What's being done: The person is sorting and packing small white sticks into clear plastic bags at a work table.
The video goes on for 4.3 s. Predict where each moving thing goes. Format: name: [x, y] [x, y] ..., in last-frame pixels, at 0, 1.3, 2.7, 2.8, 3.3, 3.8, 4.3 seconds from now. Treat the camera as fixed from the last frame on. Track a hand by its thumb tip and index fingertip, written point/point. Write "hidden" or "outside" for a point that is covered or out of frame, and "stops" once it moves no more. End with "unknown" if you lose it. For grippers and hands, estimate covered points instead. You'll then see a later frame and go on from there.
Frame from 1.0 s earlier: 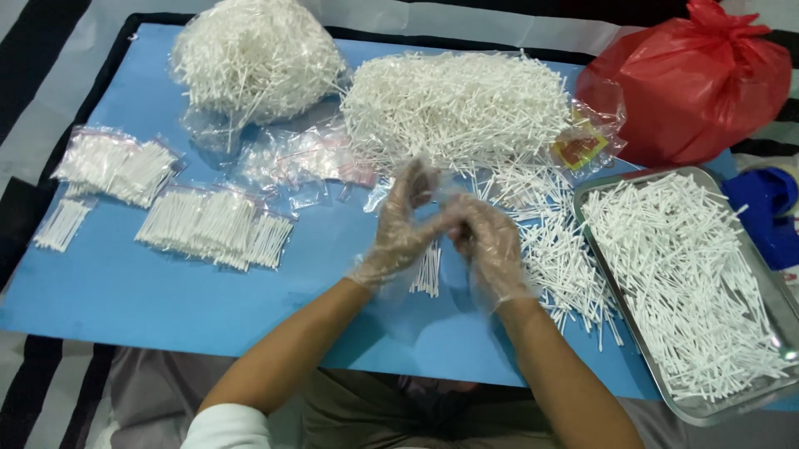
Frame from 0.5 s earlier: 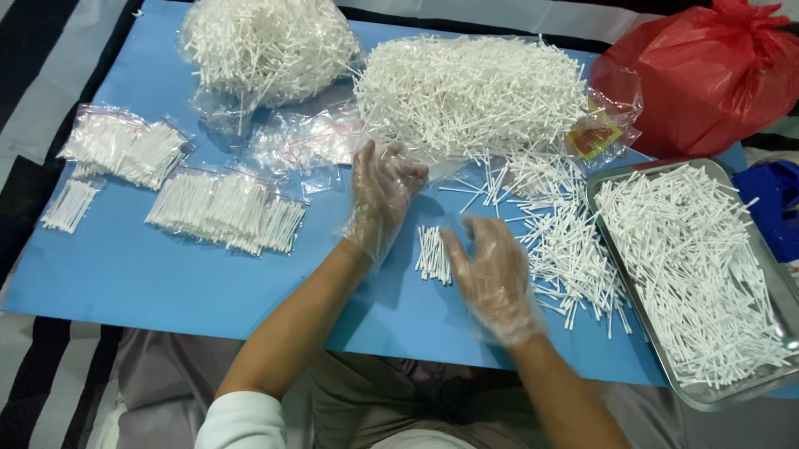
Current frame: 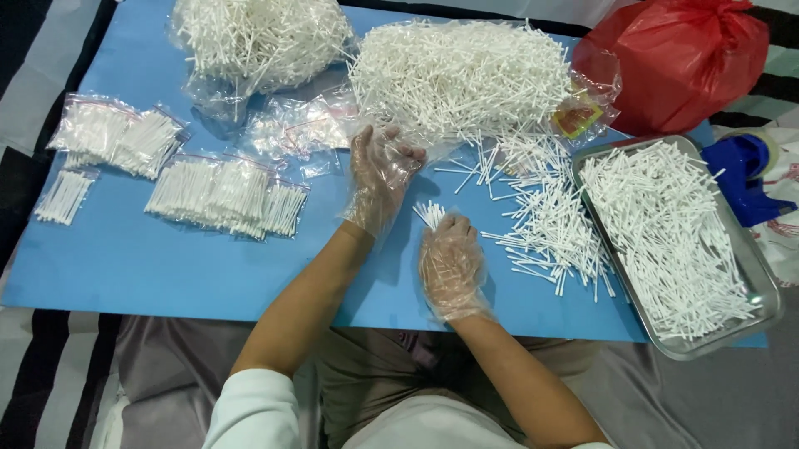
small bunch of white cotton swabs: [434, 220] [424, 186] [416, 171] [418, 173] [422, 184] [419, 175] [471, 145]
left hand: [369, 122]/[396, 125] [367, 134]/[404, 143] [393, 143]/[423, 137] [389, 145]/[422, 139] [387, 157]/[421, 145] [396, 154]/[433, 149] [426, 146]/[396, 116]
right hand: [427, 229]/[453, 223] [444, 208]/[440, 182] [424, 171]/[418, 171] [435, 164]/[423, 174] [435, 184]/[434, 211] [438, 156]/[435, 163] [475, 125]/[487, 156]

